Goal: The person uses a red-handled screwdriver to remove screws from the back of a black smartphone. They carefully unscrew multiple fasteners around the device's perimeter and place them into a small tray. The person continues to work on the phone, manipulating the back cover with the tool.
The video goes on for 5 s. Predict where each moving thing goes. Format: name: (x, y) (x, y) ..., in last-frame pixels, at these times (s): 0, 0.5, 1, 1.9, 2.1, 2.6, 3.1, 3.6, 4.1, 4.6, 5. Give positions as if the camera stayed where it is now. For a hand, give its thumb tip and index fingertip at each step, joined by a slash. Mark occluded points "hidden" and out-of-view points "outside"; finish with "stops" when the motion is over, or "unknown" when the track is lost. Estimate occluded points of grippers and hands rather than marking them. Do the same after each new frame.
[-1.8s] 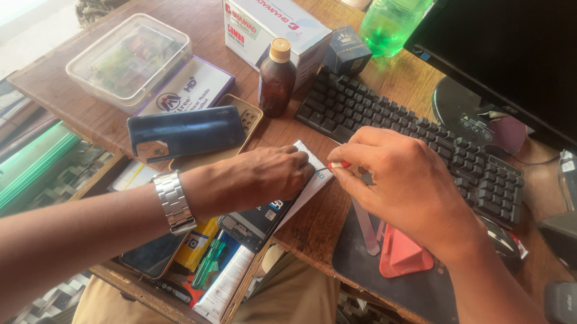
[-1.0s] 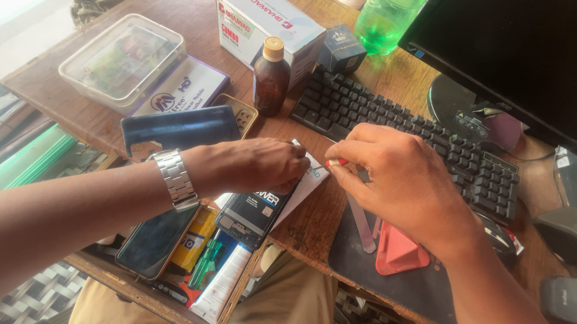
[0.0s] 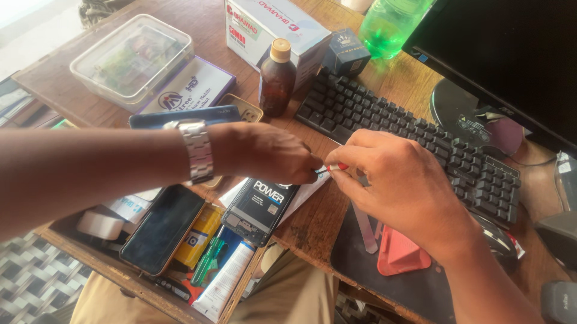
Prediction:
red-handled screwdriver: (337, 167) (357, 159) (349, 162) (350, 158) (350, 158) (320, 153) (294, 129) (279, 123) (269, 118) (267, 116) (265, 120)
black smartphone with exposed battery: (266, 200) (265, 197) (265, 195) (268, 191) (268, 191) (268, 191) (268, 191) (283, 183) stops
white paper pad with blue print: (302, 191) (302, 191) (302, 191) (302, 191) (302, 191) (302, 191) (302, 191) (314, 177) (305, 184) stops
left hand: (291, 171)/(289, 168) (294, 178)/(294, 175) (291, 171)/(297, 169) (301, 172)/(298, 157) (272, 158)/(261, 143) (202, 175)/(203, 160) (223, 143)/(220, 132) (257, 180)/(235, 134) (253, 172)/(236, 131) (250, 171)/(235, 129) (250, 173)/(234, 135)
right hand: (330, 171)/(331, 162) (353, 163)/(355, 153) (345, 165)/(345, 157) (345, 161)/(345, 152) (345, 162)/(345, 153) (316, 157)/(317, 149) (287, 133)/(292, 125) (268, 129)/(276, 117) (261, 123)/(268, 114) (261, 122)/(266, 112) (258, 126)/(262, 116)

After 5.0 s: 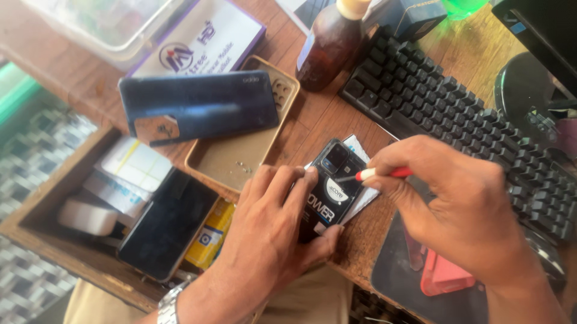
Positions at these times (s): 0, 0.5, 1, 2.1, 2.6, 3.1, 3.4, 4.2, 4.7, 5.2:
red-handled screwdriver: (380, 173) (364, 168) (360, 170) (350, 206) (320, 222) (312, 224) (310, 226) (293, 272) (300, 292) outside
black smartphone with exposed battery: (329, 192) (319, 194) (319, 195) (313, 210) (308, 216) (302, 224) (300, 225) (283, 248) (273, 270) (266, 270)
left hand: (332, 232)/(312, 172) (323, 223)/(303, 163) (321, 227)/(301, 165) (303, 274)/(280, 207) (292, 280)/(278, 206) (280, 294)/(266, 219) (279, 294)/(265, 219) outside/(254, 252) outside/(246, 277) (253, 278)/(277, 280)
right hand: (365, 178)/(377, 166) (357, 171)/(361, 159) (355, 170)/(360, 161) (332, 223)/(349, 197) (295, 237)/(310, 186) (321, 230)/(335, 214) (318, 235)/(329, 214) (291, 277)/(307, 247) (276, 317)/(296, 259) outside/(264, 301)

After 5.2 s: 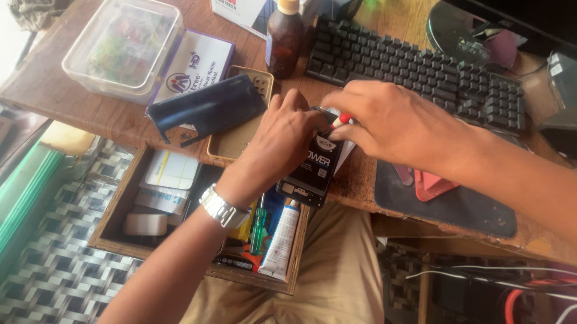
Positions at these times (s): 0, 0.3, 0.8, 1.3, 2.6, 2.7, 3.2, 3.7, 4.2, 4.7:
red-handled screwdriver: (341, 121) (343, 121) (338, 134) (381, 123) (404, 138) (401, 139) (399, 128) (400, 131) (407, 132) (411, 136)
left hand: (312, 132)/(326, 129) (318, 135)/(325, 134) (333, 132)/(325, 127) (322, 138)/(310, 133) (334, 137)/(326, 122) (342, 126)/(334, 122) (352, 115)/(375, 99) (348, 118)/(361, 113) (354, 125)/(380, 108) (347, 124)/(372, 106)
right hand: (332, 132)/(325, 106) (334, 135)/(336, 109) (342, 143)/(336, 128) (375, 127)/(373, 114) (399, 136)/(397, 130) (396, 137)/(393, 133) (395, 126)/(392, 118) (395, 128)/(393, 121) (402, 129)/(399, 123) (404, 132)/(402, 126)

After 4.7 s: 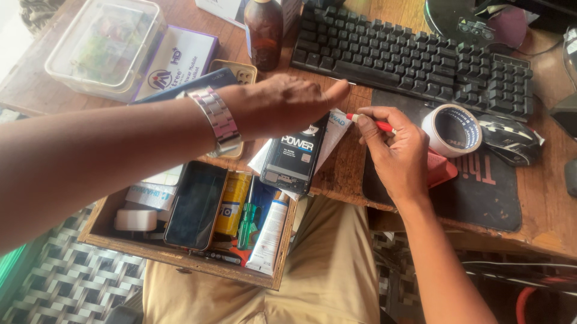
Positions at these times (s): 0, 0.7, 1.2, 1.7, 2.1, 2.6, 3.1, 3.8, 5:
red-handled screwdriver: (368, 121) (358, 118) (352, 116) (359, 117) (316, 94) (266, 85) (277, 91) (271, 92) (268, 104)
black smartphone with exposed battery: (297, 146) (297, 146) (297, 146) (296, 133) (308, 148) (293, 143) (291, 145) (292, 147) (288, 150)
white paper pad with blue print: (300, 143) (300, 143) (300, 143) (300, 143) (283, 124) (294, 131) stops
left hand: (302, 111)/(330, 92) (237, 124)/(246, 96) (222, 114)/(229, 93) (312, 153)/(262, 111) (308, 165)/(269, 117) (276, 149)/(250, 122) (275, 153)/(250, 126) (277, 158)/(252, 132) (275, 161)/(252, 137)
right hand: (358, 118)/(360, 112) (352, 116)/(351, 110) (346, 112)/(347, 104) (350, 116)/(368, 112) (307, 94)/(325, 81) (256, 90)/(266, 79) (269, 98)/(281, 91) (270, 99)/(292, 92) (268, 97)/(285, 94)

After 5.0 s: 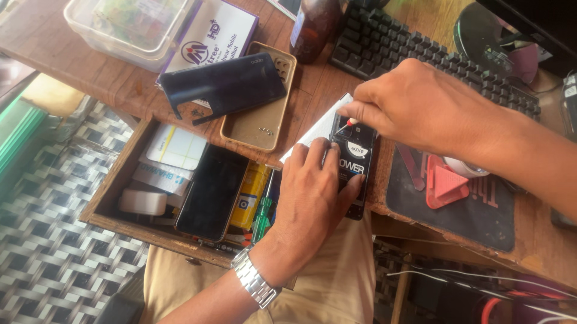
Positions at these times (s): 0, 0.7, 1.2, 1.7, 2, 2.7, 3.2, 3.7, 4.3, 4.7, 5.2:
red-handled screwdriver: (353, 121) (361, 127) (366, 128) (366, 127) (365, 124) (401, 124) (416, 133) (404, 143) (408, 144) (406, 143) (401, 142)
black smartphone with exposed battery: (351, 165) (353, 169) (355, 170) (354, 170) (354, 169) (359, 176) (371, 175) (377, 176) (381, 176) (380, 173) (374, 171)
left hand: (356, 179)/(334, 151) (357, 184)/(338, 155) (357, 185)/(337, 152) (358, 183)/(338, 153) (357, 183)/(337, 155) (345, 165)/(341, 158) (357, 135)/(349, 141) (355, 148)/(358, 142) (369, 150)/(364, 135) (361, 140)/(347, 127) (298, 137)/(283, 134)
right hand: (359, 115)/(371, 113) (352, 146)/(341, 121) (351, 143)/(344, 127) (351, 142)/(346, 129) (353, 136)/(351, 116) (397, 130)/(393, 119) (425, 138)/(412, 126) (389, 149)/(399, 130) (394, 148)/(404, 128) (394, 148)/(405, 129) (389, 145)/(398, 127)

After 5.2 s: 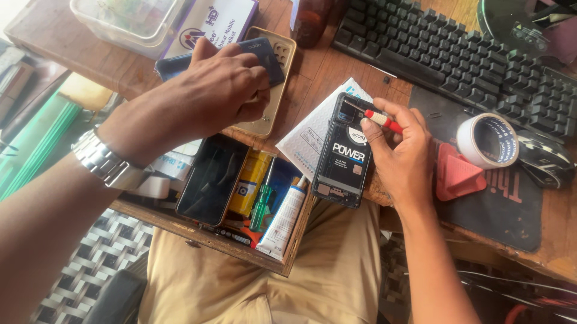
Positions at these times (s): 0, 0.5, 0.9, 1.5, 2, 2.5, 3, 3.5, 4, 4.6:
red-handled screwdriver: (379, 119) (405, 111) (407, 120) (404, 121) (390, 106) (426, 72) (462, 39) (448, 97) (482, 81) (437, 101)
black smartphone with exposed battery: (347, 151) (343, 151) (344, 154) (339, 155) (327, 144) (347, 112) (385, 79) (403, 79) (400, 81) (401, 61)
white paper pad with blue print: (320, 134) (320, 134) (320, 134) (320, 134) (320, 134) (320, 134) (320, 134) (320, 134) (370, 89) (394, 88)
left hand: (262, 113)/(248, 110) (273, 120)/(269, 113) (316, 187)/(295, 164) (307, 186)/(295, 168) (292, 172)/(275, 152) (314, 128)/(305, 115) (361, 91)/(351, 83) (387, 90)/(367, 65) (390, 97)/(364, 84) (400, 96)/(385, 93)
right hand: (364, 123)/(376, 102) (390, 109)/(386, 103) (391, 117)/(388, 112) (386, 119)/(382, 115) (373, 102)/(370, 98) (411, 70)/(409, 65) (450, 40)/(446, 35) (418, 101)/(433, 81) (446, 90)/(451, 72) (417, 98)/(428, 74)

